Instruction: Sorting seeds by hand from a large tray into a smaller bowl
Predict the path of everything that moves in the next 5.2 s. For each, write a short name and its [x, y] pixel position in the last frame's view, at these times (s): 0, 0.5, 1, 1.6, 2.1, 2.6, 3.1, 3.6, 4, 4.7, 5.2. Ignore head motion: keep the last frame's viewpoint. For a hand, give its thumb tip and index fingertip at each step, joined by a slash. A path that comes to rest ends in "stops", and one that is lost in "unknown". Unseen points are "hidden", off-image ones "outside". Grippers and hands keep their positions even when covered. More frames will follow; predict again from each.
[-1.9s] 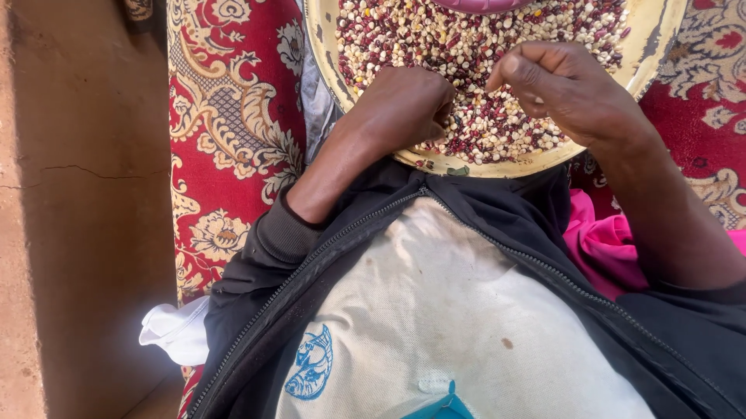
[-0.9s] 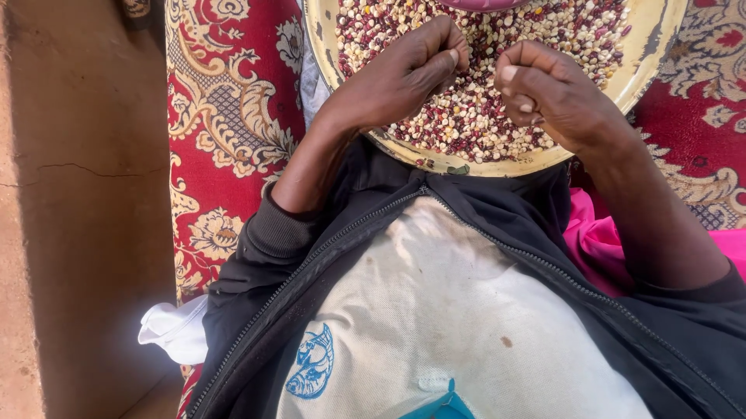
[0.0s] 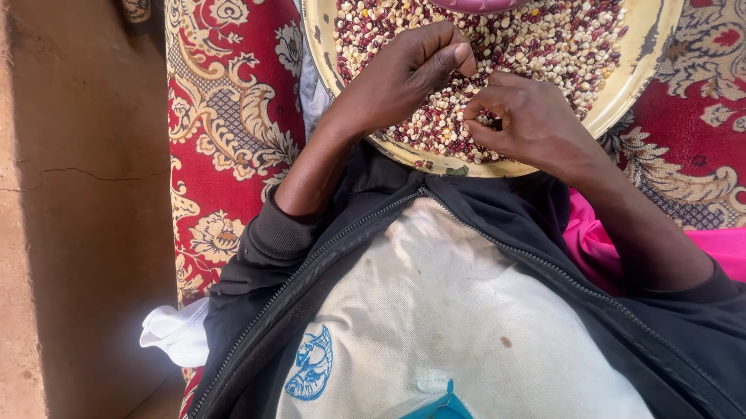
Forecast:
handful of red beans: hidden hidden hidden hidden [514, 102] [476, 69] outside hidden hidden hidden hidden
left hand: [463, 44]/[468, 75] [493, 81]/[471, 101] [527, 105]/[523, 112] [528, 117]/[516, 101] [520, 32]/[545, 65] outside/[491, 39] outside [462, 151]/[456, 120] [536, 133]/[537, 102] [422, 84]/[428, 58] [440, 100]/[450, 70]
right hand: [467, 121]/[470, 120] [569, 47]/[560, 58] [610, 2]/[575, 31] outside/[590, 12] outside outside [744, 6]/outside [546, 138]/[551, 139] [543, 103]/[533, 83] [548, 85]/[529, 61] [561, 78]/[554, 45]

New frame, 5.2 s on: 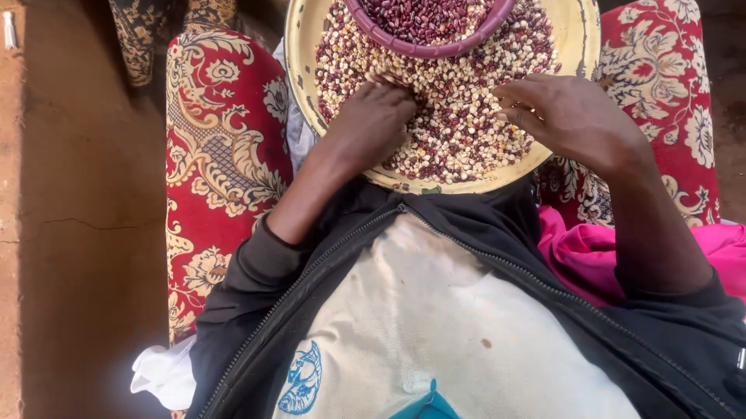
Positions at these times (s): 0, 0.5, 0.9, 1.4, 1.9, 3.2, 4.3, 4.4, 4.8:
left hand: [409, 137]/[416, 112] [433, 113]/[426, 126] [430, 115]/[422, 117] [407, 124]/[411, 142] [415, 164]/[416, 159] [433, 155]/[423, 162] [432, 78]/[432, 84] [443, 77]/[443, 87] [457, 151]/[449, 136]
right hand: [504, 114]/[497, 89] [476, 113]/[478, 105] [465, 116]/[470, 113] [477, 109]/[462, 111] [458, 128]/[454, 132] [474, 108]/[473, 120] [445, 140]/[448, 135] [448, 141]/[446, 133] [461, 143]/[467, 137]

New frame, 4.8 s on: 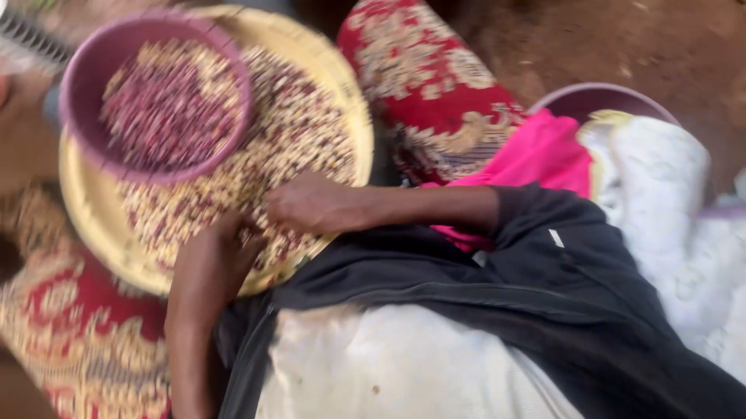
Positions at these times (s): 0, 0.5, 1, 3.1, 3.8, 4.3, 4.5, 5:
left hand: [266, 244]/[255, 235] [280, 235]/[269, 237] [162, 240]/[168, 254] [238, 224]/[236, 231] [157, 230]/[187, 242] [187, 273]/[176, 284] [219, 297]/[212, 296] [231, 278]/[223, 277]
right hand: [269, 232]/[275, 219] [262, 194]/[269, 199] [271, 218]/[273, 213] [307, 89]/[319, 101] [221, 119]/[225, 127] [258, 243]/[261, 236] [269, 236]/[275, 234] [249, 220]/[249, 217]

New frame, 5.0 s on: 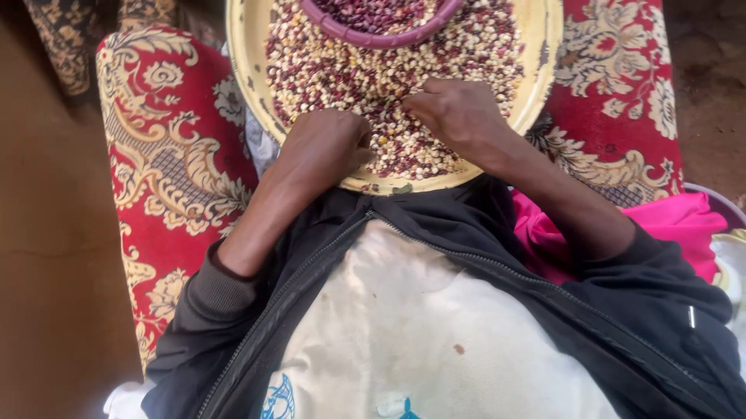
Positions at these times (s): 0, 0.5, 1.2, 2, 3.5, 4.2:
left hand: [370, 160]/[362, 154] [410, 162]/[409, 156] [369, 164]/[354, 150] [377, 123]/[371, 119] [426, 109]/[434, 121] [438, 104]/[435, 106]
right hand: [413, 115]/[413, 112] [430, 129]/[427, 121] [446, 109]/[449, 95] [452, 112]/[454, 114] [474, 111]/[466, 101] [466, 108]/[465, 96]

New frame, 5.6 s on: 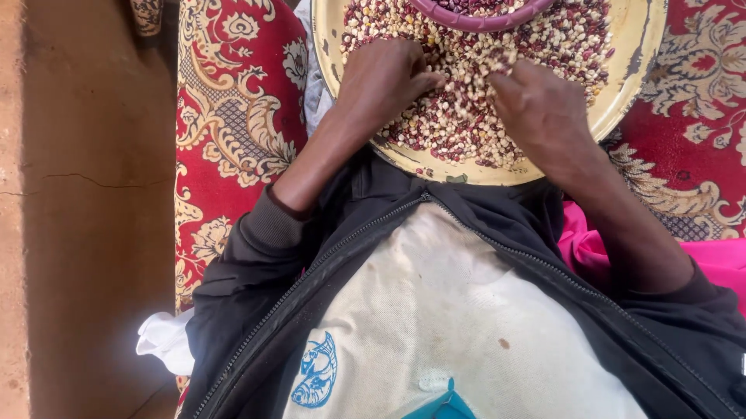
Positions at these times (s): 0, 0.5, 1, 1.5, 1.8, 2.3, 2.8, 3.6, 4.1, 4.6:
left hand: [442, 78]/[423, 82] [418, 105]/[401, 103] [423, 75]/[410, 78] [426, 105]/[413, 106] [426, 99]/[422, 108] [445, 73]/[428, 80] [430, 44]/[440, 58] [419, 69]/[422, 85] [407, 20]/[395, 47] [406, 21]/[410, 52]
right hand: [490, 96]/[495, 83] [471, 122]/[477, 113] [471, 119]/[472, 106] [477, 110]/[480, 106] [470, 101]/[472, 92] [477, 100]/[491, 106] [472, 102]/[479, 100] [476, 95]/[477, 91] [470, 89]/[481, 102] [446, 154]/[443, 148]

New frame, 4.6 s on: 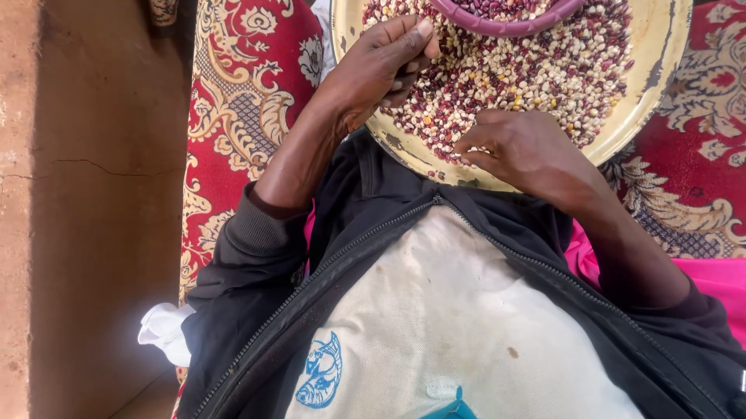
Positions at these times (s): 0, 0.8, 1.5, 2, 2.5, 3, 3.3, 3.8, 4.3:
left hand: [430, 25]/[433, 56] [442, 155]/[444, 154] [455, 125]/[449, 133] [441, 40]/[445, 51] [429, 141]/[431, 138] [445, 131]/[433, 125] [488, 98]/[476, 101] [550, 100]/[522, 119] [542, 113]/[536, 111]
right hand: [460, 159]/[457, 152] [509, 103]/[514, 118] [498, 118]/[482, 139] [459, 157]/[455, 149] [460, 142]/[459, 137] [539, 63]/[510, 73] [617, 59]/[593, 68] [666, 69]/[658, 71] [699, 59]/[671, 53]

